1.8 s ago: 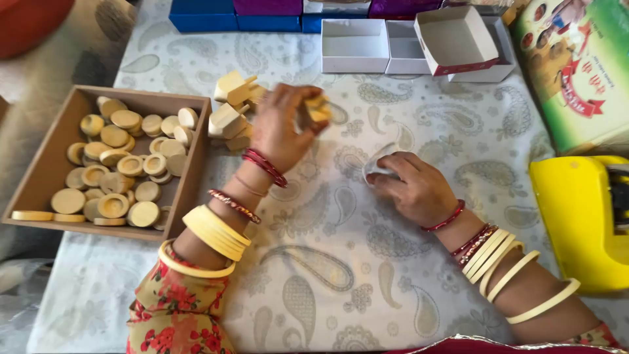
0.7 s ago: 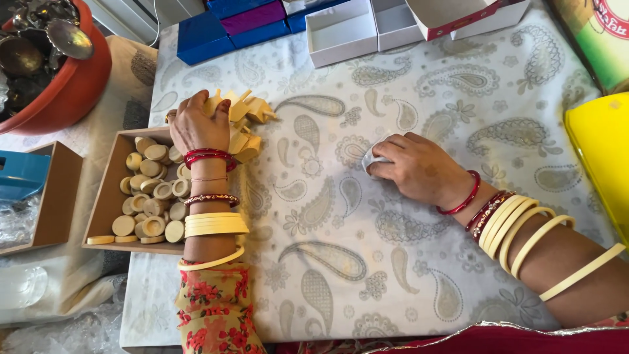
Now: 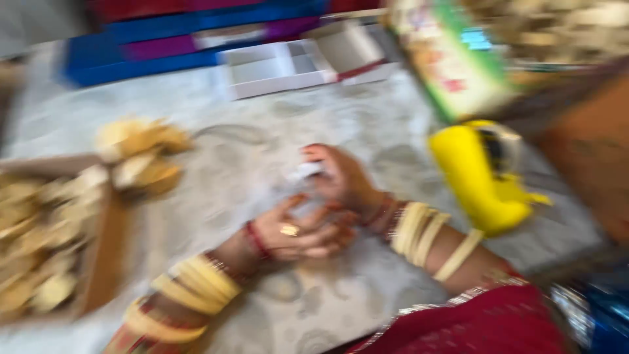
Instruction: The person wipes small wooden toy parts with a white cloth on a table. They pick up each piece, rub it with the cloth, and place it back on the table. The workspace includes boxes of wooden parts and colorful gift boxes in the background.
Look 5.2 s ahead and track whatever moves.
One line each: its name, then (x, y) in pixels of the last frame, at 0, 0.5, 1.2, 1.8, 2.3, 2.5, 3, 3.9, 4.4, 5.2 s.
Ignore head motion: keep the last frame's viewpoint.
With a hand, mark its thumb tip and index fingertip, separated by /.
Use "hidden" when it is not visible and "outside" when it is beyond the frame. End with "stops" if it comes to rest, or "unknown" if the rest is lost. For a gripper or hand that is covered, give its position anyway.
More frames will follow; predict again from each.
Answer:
white cloth: (306, 171) (314, 182) (326, 198) stops
wooden spinning top: hidden hidden hidden hidden (552, 7) (424, 136) (361, 131) stops
wooden spinning top: hidden hidden hidden hidden outside (510, 36) (391, 157) stops
left hand: (319, 226)/(348, 234) (329, 210)/(340, 177) (317, 195)/(316, 156) (310, 189)/(307, 151) (307, 179)/(300, 140) (309, 179)/(301, 141) (304, 182)/(298, 146) (298, 180)/(299, 153) stops
right hand: (317, 176)/(306, 151) (419, 62)/(432, 40) (490, 55)/(476, 54) (507, 47)/(499, 45) outside (413, 147)/(410, 120) (529, 25)/(535, 7) (519, 46)/(527, 62) (531, 56)/(548, 61) outside

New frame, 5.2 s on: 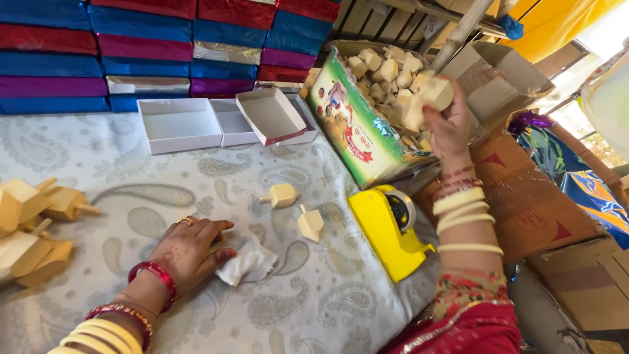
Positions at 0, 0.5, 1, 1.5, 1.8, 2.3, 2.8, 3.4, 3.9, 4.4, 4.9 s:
white cloth: (248, 265) (255, 258) (233, 261) (237, 250) (240, 244) (244, 233) (265, 215) (256, 221) (253, 231) (236, 239) (264, 221)
wooden spinning top: (282, 195) (282, 195) (282, 195) (282, 195) (282, 195) (266, 212) (246, 232) (241, 229) (239, 237) (240, 234) (241, 230)
wooden spinning top: (417, 113) (311, 192) (319, 198) stops
wooden spinning top: (436, 93) (384, 151) (340, 201) stops
left hand: (231, 250)/(231, 223) (237, 268)/(238, 240) (220, 243)/(219, 236) (271, 197)/(266, 181) (269, 198)/(269, 194) (227, 245)/(228, 236) (226, 247)/(227, 237) (220, 242)/(218, 235) (214, 247)/(223, 238) (212, 248)/(217, 242) (210, 244)/(215, 243)
right hand: (422, 104)/(436, 76) (320, 206)/(313, 181) (246, 285)/(237, 253) (257, 327)/(246, 326) (268, 331)/(271, 323) (280, 250)/(247, 216) (271, 230)/(255, 217) (260, 238)/(249, 228) (263, 254)/(247, 255) (249, 256)/(232, 259) (274, 239)/(260, 243)

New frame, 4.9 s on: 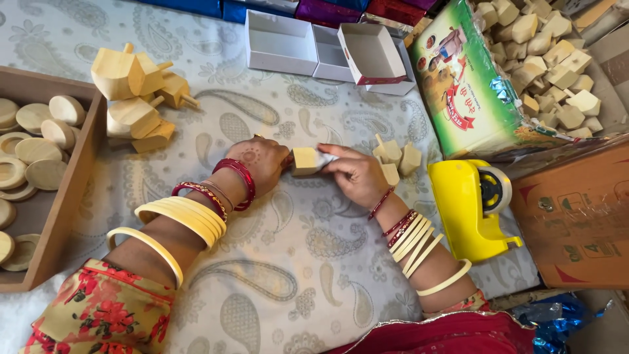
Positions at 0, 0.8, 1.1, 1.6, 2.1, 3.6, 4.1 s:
white cloth: (327, 159) (326, 159) (338, 156) (327, 179) (329, 154) (311, 175) (316, 169)
wooden spinning top: (306, 160) (303, 160) (320, 153) (312, 166) (309, 154) (295, 174) (303, 163)
left hand: (277, 163)/(280, 164) (281, 161)/(282, 158) (302, 163)/(303, 158) (302, 178)/(308, 162) (313, 181)/(297, 129) (304, 189)/(300, 160) (309, 186)/(306, 151)
right hand: (337, 175)/(323, 175) (325, 173)/(318, 150) (344, 156)/(328, 129) (337, 164)/(315, 141) (316, 168)/(321, 130) (322, 178)/(325, 169) (324, 171)/(330, 162)

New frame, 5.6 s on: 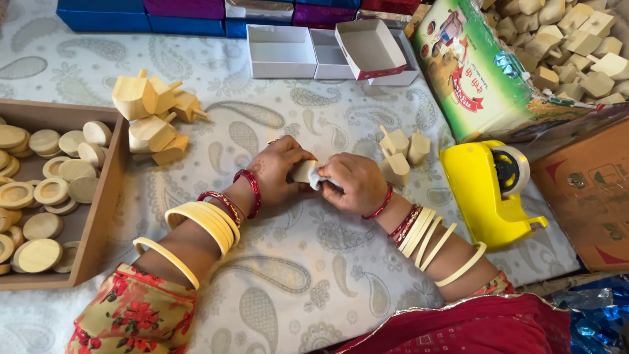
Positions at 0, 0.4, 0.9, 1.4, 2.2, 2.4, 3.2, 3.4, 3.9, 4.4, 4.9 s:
white cloth: (318, 177) (323, 166) (323, 166) (334, 179) (315, 168) (329, 166) (316, 180) (304, 182) (319, 187) (310, 196) (301, 190)
left hand: (310, 189)/(312, 154) (315, 193)/(315, 156) (313, 191)/(316, 157) (306, 183)/(317, 157) (296, 152)/(297, 151) (297, 150)/(293, 147) (298, 153)/(285, 155) (305, 156)/(289, 157) (303, 153)/(286, 158) (302, 156)/(289, 167) (303, 155)/(291, 169)
right hand: (323, 180)/(324, 172) (327, 169)/(333, 165) (327, 169)/(333, 167) (331, 167)/(330, 167) (321, 175)/(324, 166) (338, 167)/(335, 166) (328, 182)/(320, 179) (315, 186)/(310, 181) (333, 192)/(329, 189) (326, 196)/(315, 196) (309, 198)/(301, 190)

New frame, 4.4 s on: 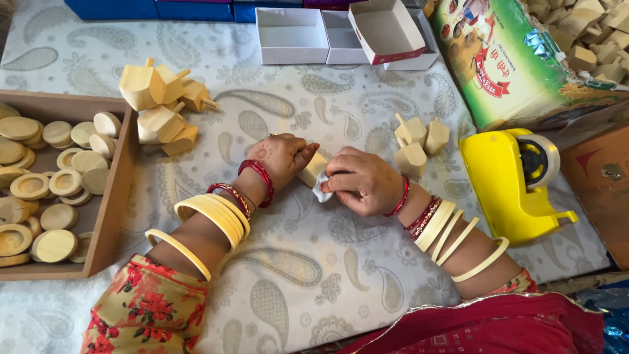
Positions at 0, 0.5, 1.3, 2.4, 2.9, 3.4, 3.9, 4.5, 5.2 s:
white cloth: (322, 188) (312, 183) (318, 169) (328, 180) (332, 178) (333, 175) (334, 174) (334, 174) (404, 119)
wooden spinning top: (313, 169) (316, 164) hidden (315, 156) (225, 100) (118, 33) (127, 49) (136, 60) (124, 74)
wooden spinning top: (411, 132) (411, 132) (411, 132) (411, 132) (411, 132) (411, 132) (411, 132) (411, 132) (362, 157)
left hand: (315, 146)/(301, 158) (315, 145)/(303, 160) (315, 147)/(308, 155) (307, 143)/(297, 153) (223, 79)/(196, 90) (107, 23)/(83, 45) (102, 42)/(87, 49) (106, 66)/(88, 58) (332, 183)/(329, 182)
right hand: (339, 189)/(327, 188) (321, 191)/(312, 182) (336, 173)/(314, 172) (347, 182)/(330, 182) (344, 177)/(337, 176) (345, 175)/(337, 173) (348, 174)/(340, 175) (347, 174)/(341, 176) (396, 130)/(407, 112)

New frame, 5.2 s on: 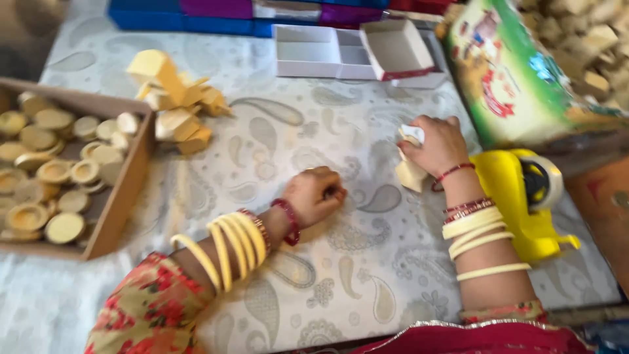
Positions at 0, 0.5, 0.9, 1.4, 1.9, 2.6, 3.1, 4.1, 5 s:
white cloth: (411, 135) (336, 171) (345, 178) (330, 178) (366, 167) (355, 160) (329, 182) (327, 178) (332, 169)
wooden spinning top: (369, 168) (333, 184) (333, 179) (328, 178) (338, 174) (332, 171) (332, 178) hidden hidden
left hand: (338, 191)/(334, 190) (325, 169)/(318, 156) (322, 169)/(313, 162) (313, 170)/(318, 165) (309, 173)/(316, 166) (308, 166)/(312, 166) (316, 173)/(314, 170) stops
right hand: (402, 145)/(413, 129) (330, 181)/(328, 162) (343, 169)/(342, 159) (336, 192)/(329, 185) (366, 167)/(361, 164) (361, 181)/(354, 180) (331, 196)/(318, 184) (333, 195)/(319, 186) (352, 185)/(329, 183)

